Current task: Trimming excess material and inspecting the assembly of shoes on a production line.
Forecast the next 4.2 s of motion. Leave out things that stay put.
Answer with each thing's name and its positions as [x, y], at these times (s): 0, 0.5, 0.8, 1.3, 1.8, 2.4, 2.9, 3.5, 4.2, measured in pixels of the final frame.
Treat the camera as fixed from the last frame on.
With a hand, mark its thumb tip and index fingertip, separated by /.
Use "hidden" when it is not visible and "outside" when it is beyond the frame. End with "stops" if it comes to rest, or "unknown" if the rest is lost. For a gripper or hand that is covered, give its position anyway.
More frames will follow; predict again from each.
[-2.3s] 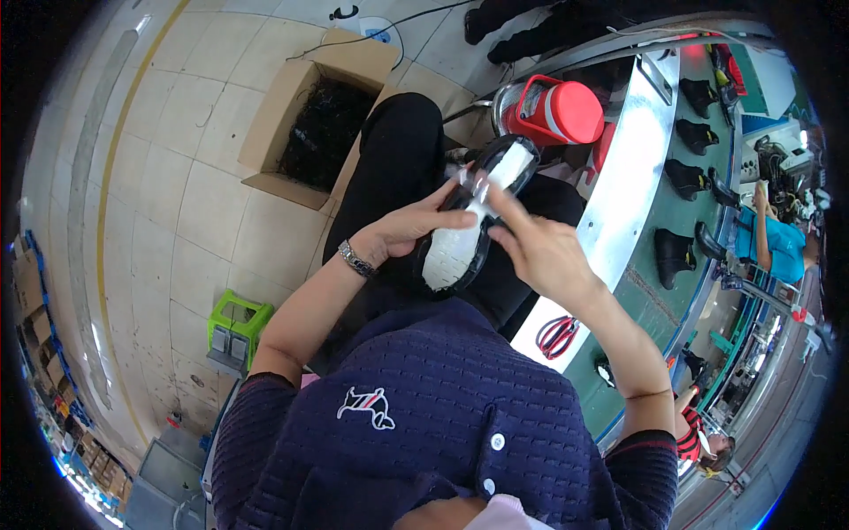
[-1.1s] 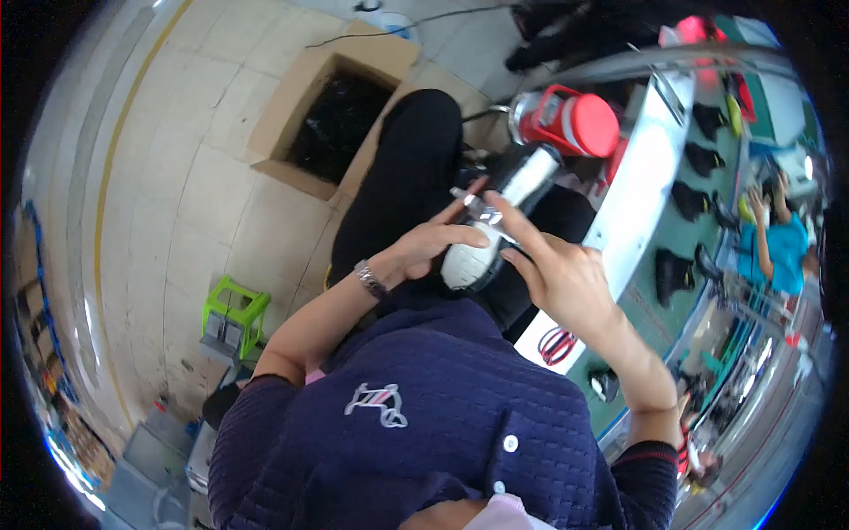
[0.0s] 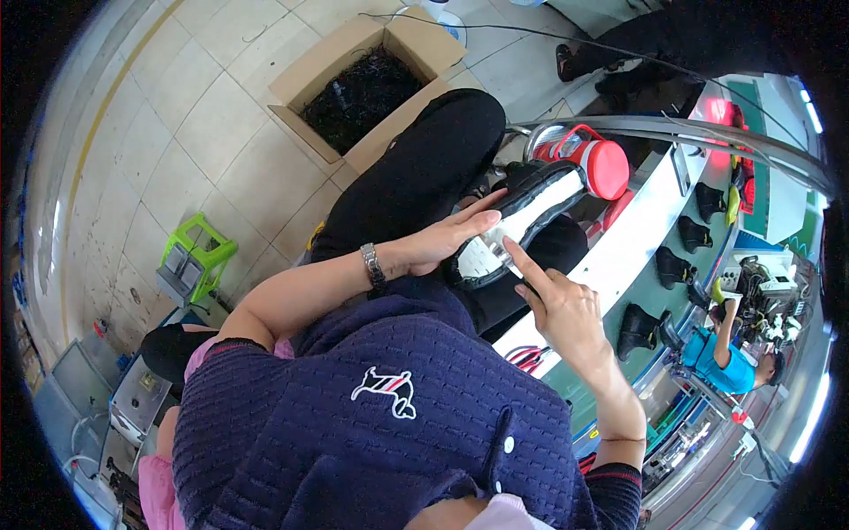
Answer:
black ankle boot with white insole bottom: [517, 221] [518, 217] [513, 222] [509, 219] [508, 219] [502, 219] [623, 264] [586, 299] [588, 301]
lasting pliers with dark green handles: [507, 257] [510, 224] [458, 265] [573, 203] [626, 265] [677, 254] [591, 345] [562, 388] [561, 380]
left hand: [491, 214]/[501, 195] [478, 270]/[487, 242] [471, 275]/[478, 253] [466, 283]/[463, 264] [529, 226]/[511, 176] [521, 219]/[517, 202] [579, 296]/[643, 225] [545, 311]/[598, 279] [546, 314]/[603, 284]
right hand: [533, 293]/[511, 244] [514, 265]/[515, 212] [494, 289]/[464, 247] [525, 252]/[530, 198] [555, 278]/[584, 252] [551, 231]/[581, 193] [534, 330]/[556, 329] [495, 325]/[525, 326] [502, 314]/[527, 318]

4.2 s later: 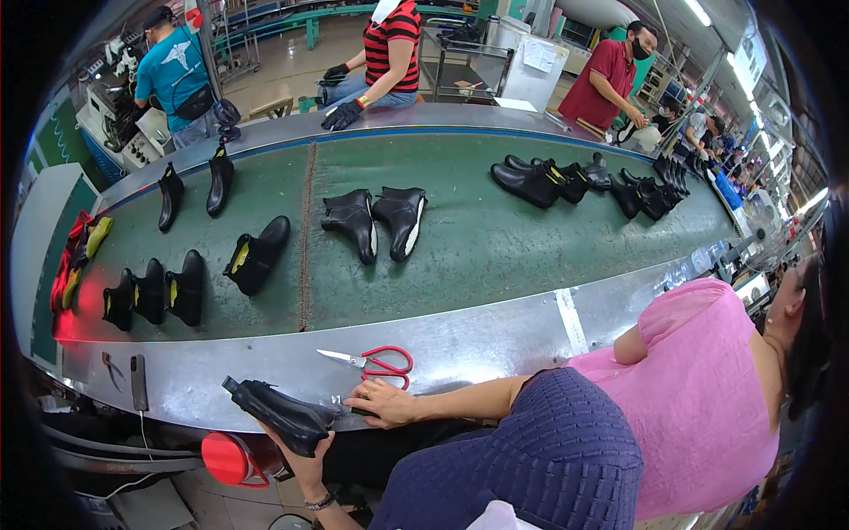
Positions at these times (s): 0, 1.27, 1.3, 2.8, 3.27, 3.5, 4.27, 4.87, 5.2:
black ankle boot with white insole bottom: [283, 413] [275, 416] [275, 416] [268, 435] [284, 396] [299, 275] [328, 258] stops
left hand: [331, 436]/[261, 415] [325, 437]/[259, 419] [325, 438]/[259, 419] [311, 457]/[279, 432] [316, 448]/[294, 420] [351, 434]/[338, 420] [337, 436]/[337, 429] [345, 431]/[341, 422] [344, 427]/[340, 418]
right hand: [367, 420]/[346, 403] [364, 419]/[343, 402] [363, 419]/[343, 402] [339, 452]/[288, 408] [318, 402]/[298, 355] [310, 294]/[319, 252] [314, 427]/[310, 424] [265, 285]/[259, 254] [250, 272]/[258, 265]

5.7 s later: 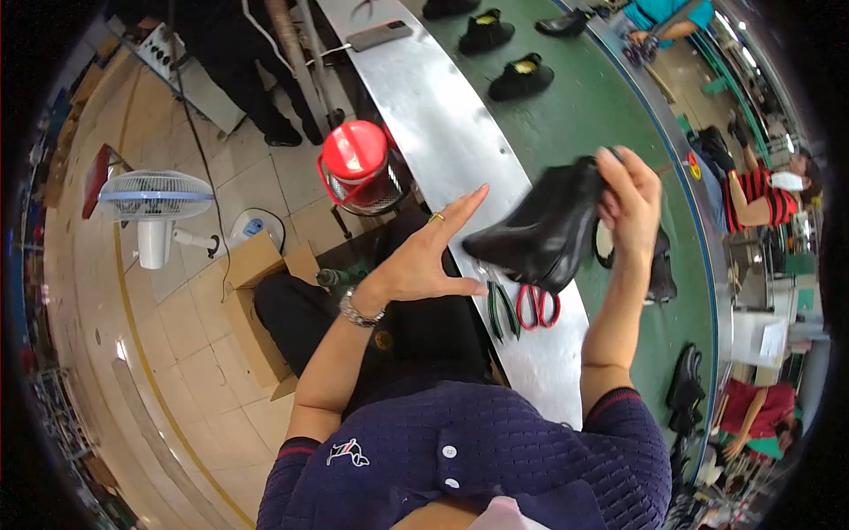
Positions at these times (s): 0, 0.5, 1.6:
black ankle boot with yellow last inside: [547, 231] [432, 264] [513, 223]
left hand: [480, 296]/[480, 197] [438, 316]/[413, 222] [486, 265]/[494, 203]
right hand: [601, 158]/[597, 167] [460, 169]/[443, 186] [543, 232]/[551, 213]

